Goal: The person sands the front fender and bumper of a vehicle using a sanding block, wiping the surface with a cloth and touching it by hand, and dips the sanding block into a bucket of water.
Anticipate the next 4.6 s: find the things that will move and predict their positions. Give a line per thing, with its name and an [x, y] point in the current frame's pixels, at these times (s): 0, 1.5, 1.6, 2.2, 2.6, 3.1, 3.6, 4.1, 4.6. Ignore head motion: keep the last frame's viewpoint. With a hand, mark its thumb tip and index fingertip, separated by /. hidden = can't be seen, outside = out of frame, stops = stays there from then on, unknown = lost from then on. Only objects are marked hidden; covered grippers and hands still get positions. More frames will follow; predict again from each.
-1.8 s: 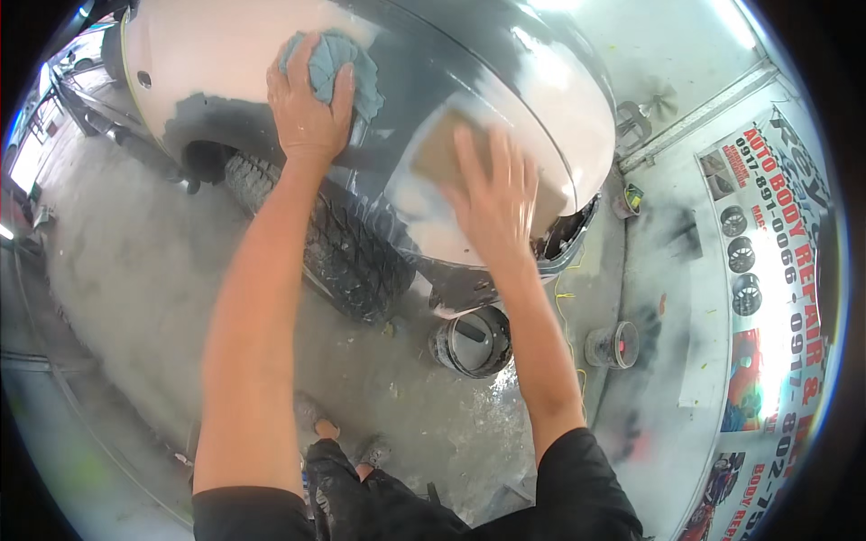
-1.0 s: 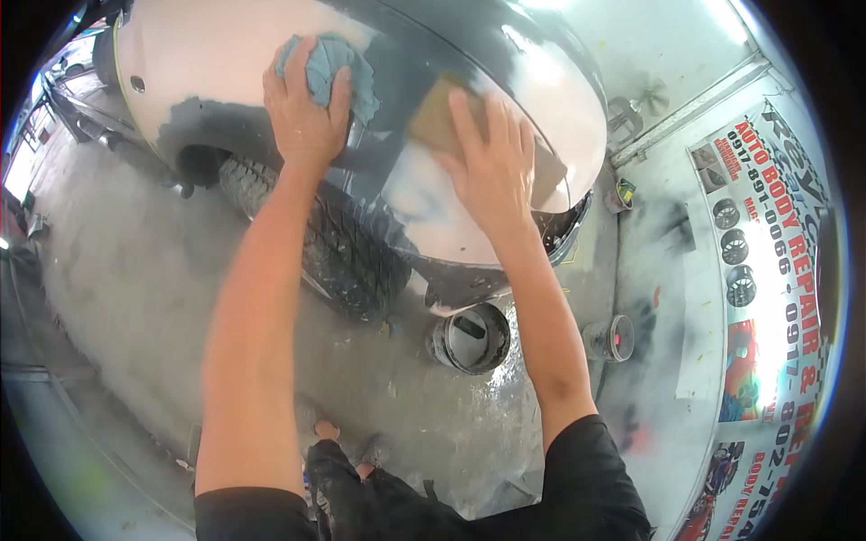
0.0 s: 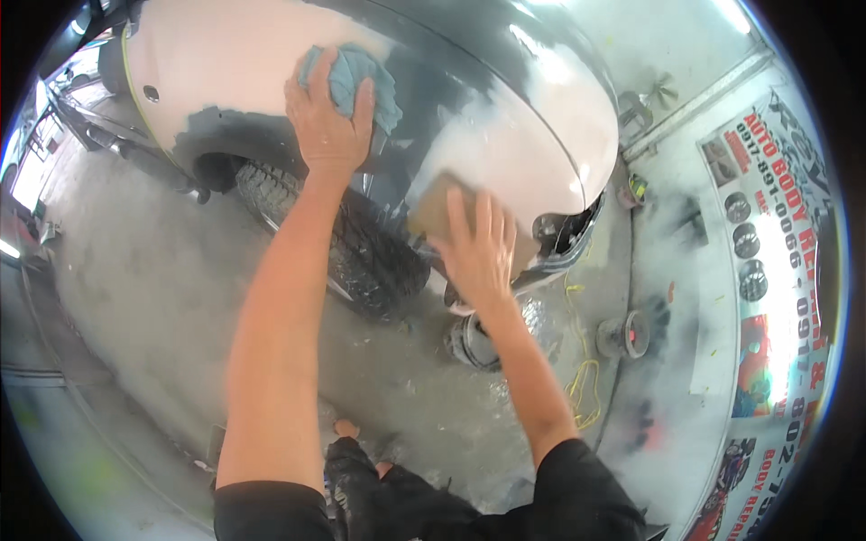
brown sanding block: [472, 227] [488, 200] [490, 177] [476, 223] [481, 236] [476, 229] [470, 159] [475, 184] [490, 241]
right hand: [435, 241]/[451, 189] [444, 205]/[457, 149] [442, 191]/[456, 131] [437, 218]/[454, 164] [447, 228]/[462, 178] [436, 233]/[449, 181] [419, 190]/[440, 130] [434, 207]/[449, 153] [453, 238]/[466, 189]

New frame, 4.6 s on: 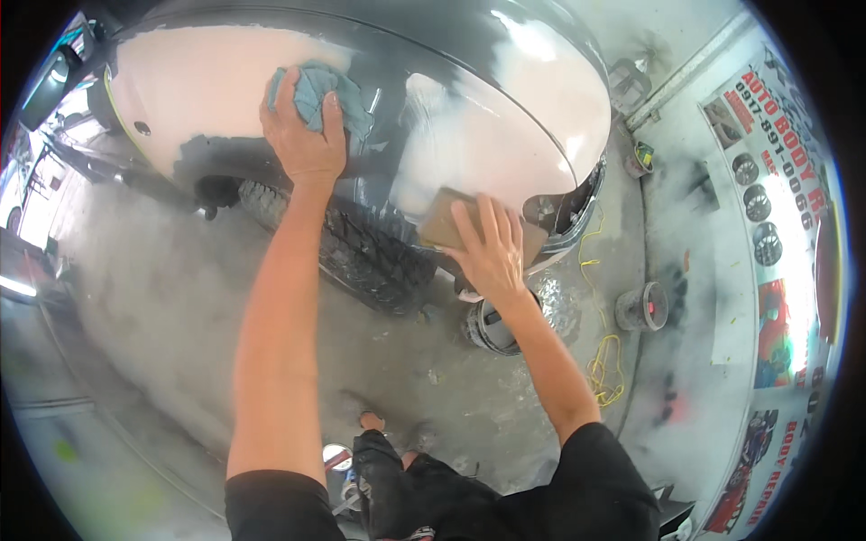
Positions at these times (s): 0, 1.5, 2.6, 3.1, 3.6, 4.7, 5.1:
brown sanding block: [482, 230] [471, 193] [457, 160] [445, 233] [467, 201] [486, 219] [454, 223]
right hand: [446, 230]/[450, 182] [430, 203]/[438, 151] [408, 189]/[419, 133] [407, 233]/[414, 181] [426, 205]/[429, 149] [450, 219]/[449, 173] [417, 228]/[422, 177]

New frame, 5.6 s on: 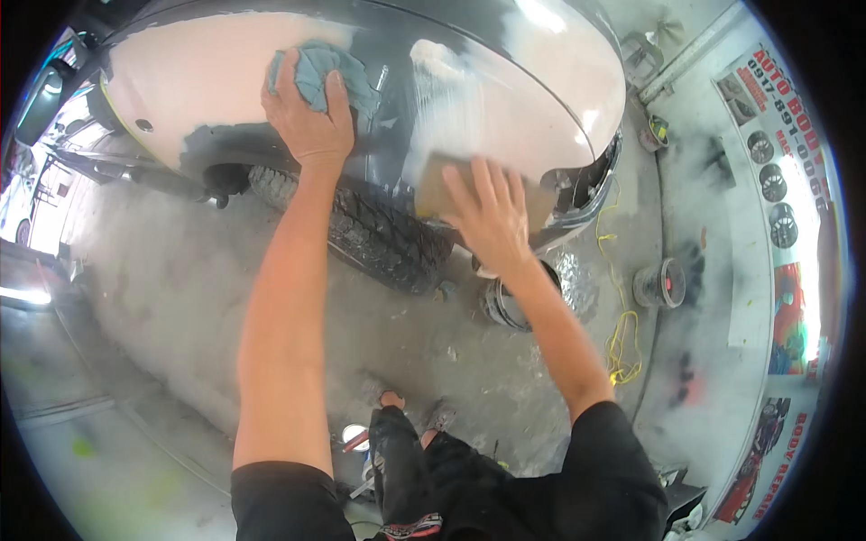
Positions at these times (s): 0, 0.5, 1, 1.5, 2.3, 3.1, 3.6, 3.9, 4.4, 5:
brown sanding block: [484, 197] [506, 240] [544, 428] [518, 343] [438, 199] [482, 166] [476, 158] [425, 168] [431, 171] [448, 189]
blue cloth: [322, 78] [331, 80] [535, 173] [448, 145] [439, 43] [442, 47] [443, 50] [448, 47] [449, 51] [456, 45]
left hand: [338, 74]/[293, 52] [345, 88]/[305, 56] [524, 188]/[557, 181] [397, 137]/[425, 132] [438, 64]/[438, 32] [431, 59]/[471, 42] [454, 60]/[458, 42] [456, 55]/[458, 40] [453, 57]/[456, 42] [462, 59]/[464, 41]
right hand: [443, 204]/[444, 153] [490, 271]/[501, 225] [542, 417]/[563, 408] [511, 330]/[535, 316] [406, 201]/[451, 181] [454, 150]/[508, 143] [441, 140]/[496, 138] [403, 145]/[455, 143] [405, 138]/[459, 145] [435, 152]/[486, 163]

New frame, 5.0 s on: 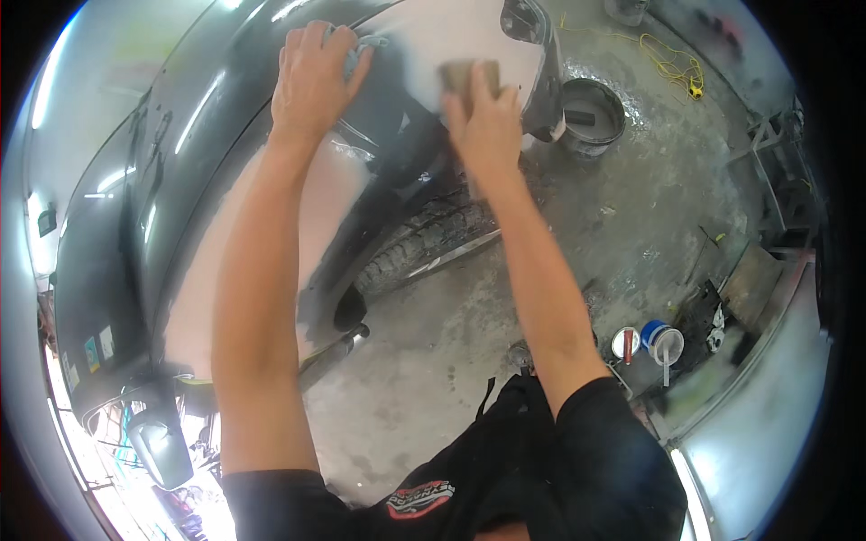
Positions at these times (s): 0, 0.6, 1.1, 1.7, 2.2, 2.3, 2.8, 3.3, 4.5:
brown sanding block: [476, 116] [427, 167] [461, 112] [434, 169] [465, 105] [463, 118] [432, 164] [467, 105] [473, 108]
right hand: [439, 111]/[467, 76] [399, 158]/[428, 116] [420, 102]/[458, 67] [409, 152]/[438, 113] [427, 108]/[458, 72] [422, 109]/[455, 73] [406, 147]/[432, 105] [418, 96]/[453, 60] [436, 84]/[471, 59]

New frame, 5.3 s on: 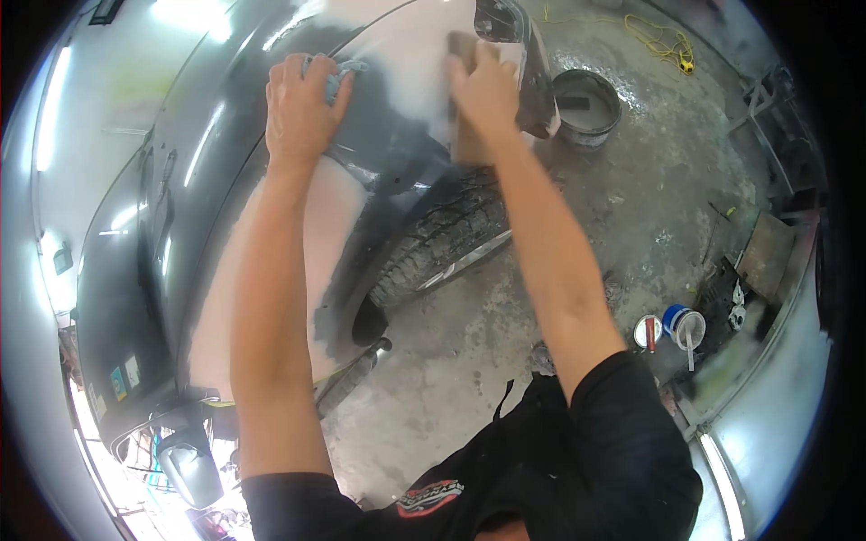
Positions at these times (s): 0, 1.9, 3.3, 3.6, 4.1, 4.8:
brown sanding block: [474, 97] [443, 95] [530, 157] [576, 261] [596, 261] [565, 291]
blue cloth: [336, 80] [328, 76] [278, 77] stops
left hand: [345, 78]/[328, 70] [342, 64]/[322, 59] [374, 172]/[357, 112] [469, 127]/[466, 67] [433, 151]/[429, 86] [488, 119]/[485, 63]
right hand: [441, 72]/[469, 52] [404, 80]/[438, 44] [520, 112]/[527, 102] [576, 227]/[577, 228] [598, 228]/[599, 227] [568, 262]/[572, 260]

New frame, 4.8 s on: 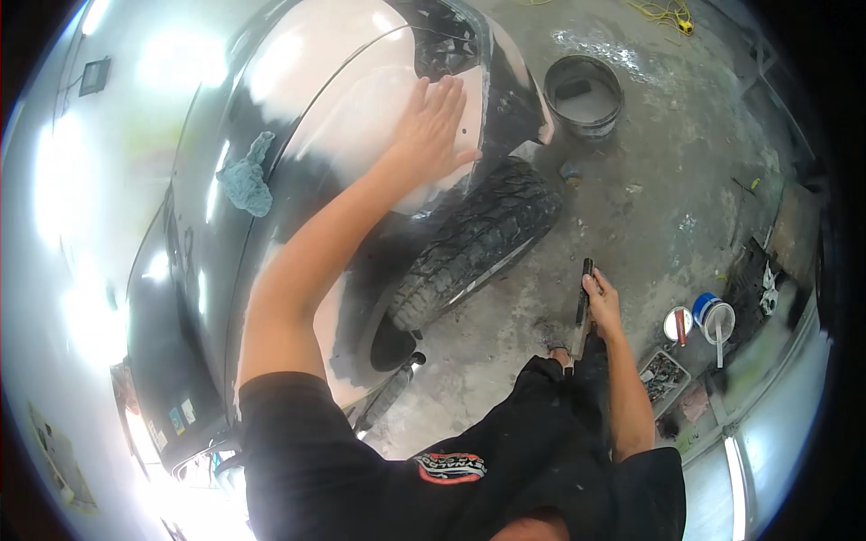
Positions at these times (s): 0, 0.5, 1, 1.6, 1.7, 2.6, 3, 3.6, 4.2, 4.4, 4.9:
brown sanding block: [583, 306] [571, 290] [569, 308] [568, 299] [569, 305] [586, 286] [489, 214] [504, 200] [488, 167] [500, 134] [491, 130]
blue cloth: [246, 180] [246, 180] [246, 180] [246, 180] [246, 180] [275, 165] [289, 159] [286, 135] [319, 108] [310, 91] [312, 106]
left hand: [474, 153]/[460, 92] [408, 223]/[394, 156] [472, 146]/[458, 86] [390, 236]/[369, 172] [381, 253]/[355, 194] [333, 124]/[327, 89] [322, 141]/[309, 122] [330, 132]/[300, 108] [357, 104]/[338, 99] [364, 101]/[343, 93] [330, 101]/[314, 103]
right hand: [584, 278]/[592, 271] [571, 259]/[580, 251] [569, 278]/[580, 269] [563, 270]/[577, 255] [567, 274]/[579, 261] [580, 239]/[582, 244] [483, 158]/[520, 151] [489, 168]/[513, 136] [466, 132]/[482, 93] [466, 103]/[485, 69] [453, 108]/[481, 75]

